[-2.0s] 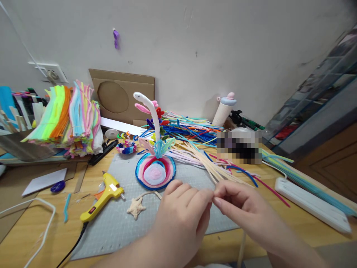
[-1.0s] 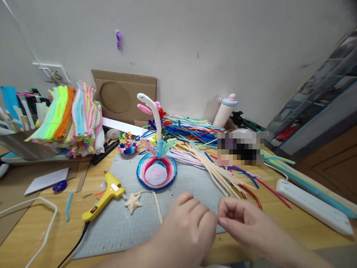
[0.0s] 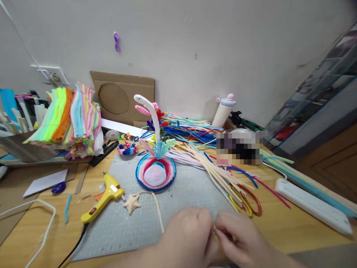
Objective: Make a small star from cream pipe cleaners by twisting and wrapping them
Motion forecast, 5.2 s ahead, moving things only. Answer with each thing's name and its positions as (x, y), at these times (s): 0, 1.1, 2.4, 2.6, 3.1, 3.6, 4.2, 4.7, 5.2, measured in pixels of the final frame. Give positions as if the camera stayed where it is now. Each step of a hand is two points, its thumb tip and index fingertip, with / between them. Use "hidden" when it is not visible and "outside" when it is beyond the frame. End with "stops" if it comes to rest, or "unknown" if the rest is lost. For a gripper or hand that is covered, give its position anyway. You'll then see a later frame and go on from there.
cream pipe cleaner star: (132, 203) (132, 202) (132, 202) (133, 203) (131, 202) (135, 204) (139, 207) (159, 181) (162, 182)
long cream pipe cleaner: hidden (264, 206) hidden hidden hidden (235, 219) (220, 223) (200, 228) (193, 221)
left hand: (208, 239)/(210, 237) (207, 234)/(209, 233) (210, 231)/(211, 234) (213, 237)/(212, 236) (210, 234)/(213, 237) (148, 198)/(149, 191) (141, 210)/(142, 195) (166, 186)/(163, 185) (168, 184)/(167, 182)
right hand: (217, 232)/(226, 244) (218, 236)/(228, 244) (215, 223)/(224, 229) (215, 224)/(227, 232) (223, 238)/(232, 254) (253, 212)/(247, 204) (151, 208)/(147, 203) (168, 177)/(163, 179) (171, 184)/(171, 185)

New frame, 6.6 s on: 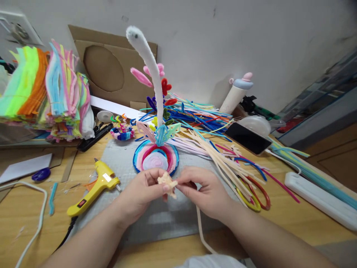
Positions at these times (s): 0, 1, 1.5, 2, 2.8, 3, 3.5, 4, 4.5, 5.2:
cream pipe cleaner star: (167, 184) (165, 195) (164, 179) (165, 180) (166, 177) (166, 177) (167, 178) (167, 179) (165, 176) (162, 182)
long cream pipe cleaner: (201, 234) (208, 234) (204, 235) (215, 235) (218, 234) (213, 235) (211, 233) (210, 232) (210, 231) (220, 234)
left hand: (175, 188)/(170, 187) (171, 204)/(168, 201) (174, 182)/(165, 183) (172, 179)/(168, 178) (171, 176)/(167, 173) (173, 176)/(168, 175) (176, 182)/(170, 178) (176, 182)/(170, 179) (175, 179)/(169, 178) (169, 186)/(169, 189)
right hand: (178, 186)/(174, 190) (174, 199)/(175, 200) (173, 187)/(172, 189) (173, 185)/(171, 188) (173, 182)/(171, 179) (173, 178)/(174, 180) (177, 177)/(178, 179) (176, 179)/(178, 180) (173, 179)/(175, 179) (177, 191)/(176, 194)

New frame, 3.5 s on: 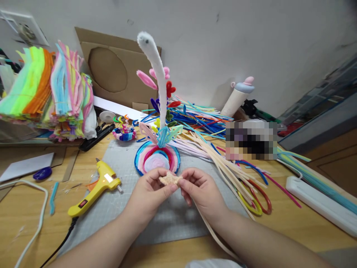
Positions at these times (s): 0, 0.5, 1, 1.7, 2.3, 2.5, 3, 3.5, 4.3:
cream pipe cleaner star: (170, 179) (169, 180) (167, 178) (164, 184) (171, 203) (171, 203) (171, 188) (169, 184) (169, 182)
long cream pipe cleaner: (214, 237) (214, 235) (213, 234) (224, 237) (235, 241) (235, 244) (220, 238) (207, 233) (214, 234)
left hand: (179, 184)/(173, 180) (179, 184)/(172, 180) (178, 181)/(171, 180) (171, 188)/(171, 191) (181, 215)/(174, 210) (180, 212)/(173, 209) (179, 190)/(173, 191) (179, 186)/(174, 187) (179, 186)/(173, 186)
right hand: (180, 179)/(181, 181) (178, 180)/(180, 182) (175, 180)/(178, 181) (180, 193)/(178, 196) (181, 205)/(178, 209) (182, 204)/(177, 210) (180, 189)/(177, 191) (178, 184)/(181, 187) (174, 182)/(178, 186)

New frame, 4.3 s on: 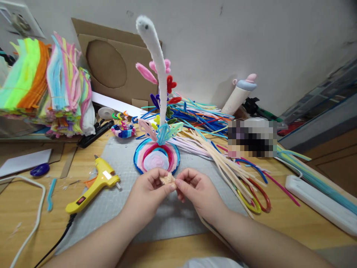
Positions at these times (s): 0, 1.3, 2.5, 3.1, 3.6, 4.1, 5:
long cream pipe cleaner: (213, 232) (214, 234) (213, 236) (205, 237) (204, 237) (212, 236) (208, 236)
right hand: (174, 180)/(178, 184) (173, 183)/(178, 184) (180, 189)/(178, 186) (177, 192)/(175, 193) (178, 195)/(176, 195) (175, 189)/(179, 186) (176, 190)/(180, 189)

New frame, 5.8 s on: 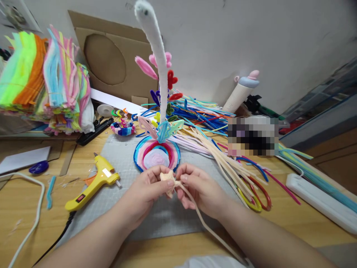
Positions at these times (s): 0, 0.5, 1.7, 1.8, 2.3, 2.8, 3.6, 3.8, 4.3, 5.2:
cream pipe cleaner star: (168, 179) (171, 190) (173, 172) (175, 172) (174, 171) (175, 170) (176, 172) stops
long cream pipe cleaner: (209, 229) (217, 232) (204, 234) (205, 233) (210, 231) (206, 232) (207, 233) (207, 233) (206, 233) (203, 234)
left hand: (178, 180)/(173, 177) (180, 191)/(178, 181) (181, 183)/(181, 184) (182, 184)/(181, 185) (179, 181)/(176, 185) (179, 182)/(178, 184) (180, 184)/(178, 186) (180, 183)/(178, 185) (180, 183)/(176, 183) (175, 181)/(173, 180)
right hand: (179, 178)/(178, 180) (177, 189)/(184, 193) (176, 183)/(176, 186) (176, 185)/(177, 187) (174, 180)/(180, 182) (176, 180)/(176, 180) (175, 182)/(175, 184) (175, 181)/(176, 186) (175, 183)/(174, 186) (175, 184)/(174, 186)

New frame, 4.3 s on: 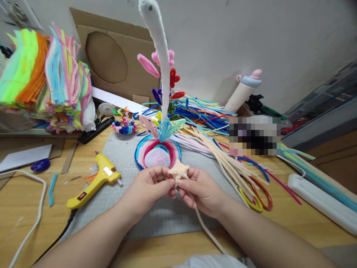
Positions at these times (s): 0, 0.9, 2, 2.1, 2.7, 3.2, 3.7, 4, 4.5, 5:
cream pipe cleaner star: (179, 171) (178, 172) (177, 176) (176, 176) (175, 173) (173, 180) (173, 191) (172, 187) (174, 187) (171, 179)
long cream pipe cleaner: (208, 232) (204, 232) (204, 232) (204, 232) (202, 231) (219, 232) (224, 233) (226, 236) (222, 235) (214, 234)
left hand: (181, 182)/(177, 182) (177, 180)/(174, 179) (175, 174)/(170, 185) (175, 174)/(169, 184) (174, 173)/(171, 180) (176, 182)/(178, 184) (180, 199)/(176, 202) (178, 191)/(178, 196) (180, 191)/(177, 195) (180, 186)/(173, 184)
right hand: (177, 181)/(175, 184) (177, 183)/(175, 185) (172, 188)/(173, 188) (172, 187)/(173, 188) (173, 184)/(175, 186) (180, 186)/(181, 187) (180, 194)/(181, 192) (183, 193)/(178, 193) (182, 192)/(179, 191) (178, 184)/(182, 187)

